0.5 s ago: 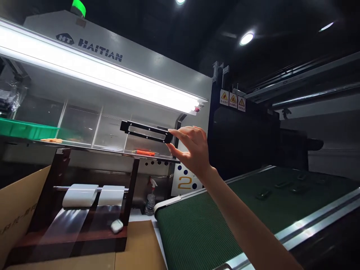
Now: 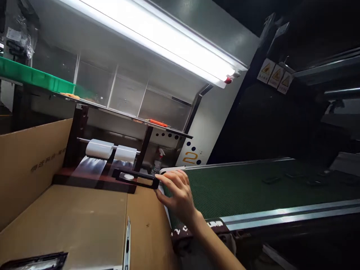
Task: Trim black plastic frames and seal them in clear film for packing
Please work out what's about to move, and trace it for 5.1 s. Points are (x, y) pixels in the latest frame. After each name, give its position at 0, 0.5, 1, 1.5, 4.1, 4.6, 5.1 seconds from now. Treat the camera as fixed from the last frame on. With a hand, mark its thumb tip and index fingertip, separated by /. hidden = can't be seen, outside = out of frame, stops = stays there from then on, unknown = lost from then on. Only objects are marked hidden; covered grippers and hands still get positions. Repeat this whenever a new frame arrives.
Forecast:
black plastic frame: (136, 178) outside outside outside hidden outside outside
right hand: (158, 187)/(155, 175) outside/(131, 257) outside/(132, 262) outside unknown

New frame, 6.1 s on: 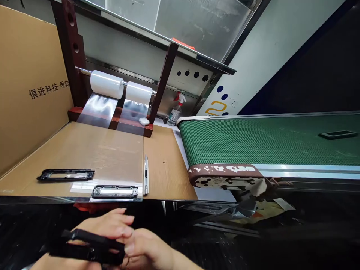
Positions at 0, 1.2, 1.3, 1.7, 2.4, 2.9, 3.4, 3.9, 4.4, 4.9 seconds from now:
black plastic frame: (87, 248) (44, 228) (44, 229) (36, 233) (47, 222) (47, 224) (45, 229) (57, 223) (79, 218) (109, 245)
silver utility knife: (146, 175) (115, 218) (115, 219) (112, 224) (125, 229) (141, 226) (142, 225) (139, 221) (162, 175) (170, 164)
left hand: outside/(117, 225) (49, 234)/(57, 208) (50, 235)/(57, 210) (48, 242)/(59, 211) (59, 222)/(70, 201) (60, 229)/(65, 202) (56, 233)/(63, 207) (65, 227)/(74, 204) (66, 211)/(84, 200) (107, 212)/(120, 224)
right hand: (125, 251)/(113, 264) (129, 226)/(116, 209) (128, 227)/(116, 211) (130, 231)/(116, 217) (131, 234)/(121, 215) (122, 243)/(114, 219) (122, 238)/(115, 216) (124, 237)/(116, 216) (151, 172)/(145, 166) (131, 226)/(125, 213)

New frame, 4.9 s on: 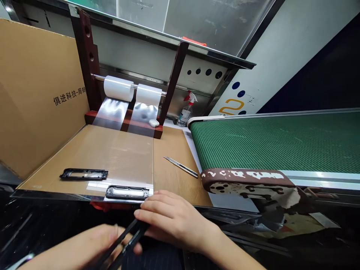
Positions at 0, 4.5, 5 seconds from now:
black plastic frame: (121, 246) (131, 177) (131, 177)
black plastic frame: hidden (143, 170) (116, 233)
right hand: (143, 230)/(136, 215) (185, 179)/(181, 161) (167, 249)/(159, 229)

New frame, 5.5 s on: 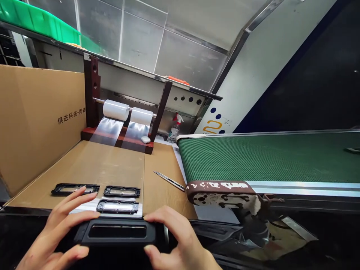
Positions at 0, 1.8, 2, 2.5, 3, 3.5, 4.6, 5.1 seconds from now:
black plastic frame: (118, 232) hidden (84, 203) (81, 207) (72, 216) (72, 219) (68, 201) (115, 245)
silver utility knife: (170, 181) (164, 178) (166, 177) (158, 198) (145, 217) (135, 220) (153, 193) (173, 188)
right hand: (148, 247)/(146, 222) (166, 176)/(164, 176) (168, 178)/(166, 178) (158, 198)/(152, 186) (148, 219)/(136, 214) (146, 225)/(134, 216) (148, 196)/(144, 193) (130, 229)/(125, 212)

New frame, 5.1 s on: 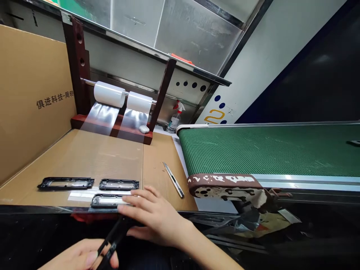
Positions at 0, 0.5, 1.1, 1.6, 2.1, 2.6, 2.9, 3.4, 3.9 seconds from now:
black plastic frame: (111, 244) (97, 168) (89, 167) (89, 166) (81, 168) stops
silver utility knife: (174, 180) (174, 180) (174, 180) (174, 180) (170, 175) (169, 178) (134, 189) (119, 190) (126, 190)
right hand: (128, 227)/(122, 209) (107, 174)/(106, 163) (94, 173)/(94, 164) (94, 172)/(94, 162) (157, 167)/(157, 160) (168, 180)/(164, 175) (136, 191)/(126, 184) (115, 193)/(110, 189) (123, 192)/(118, 188)

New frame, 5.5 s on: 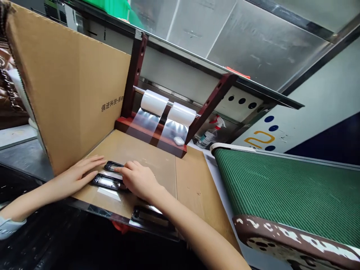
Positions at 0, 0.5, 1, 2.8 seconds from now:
silver utility knife: (124, 172) (116, 168) (121, 171) (211, 211)
right hand: (124, 174)/(115, 169) (117, 171)/(109, 168) (122, 174)/(114, 171) (167, 234)/(168, 218)

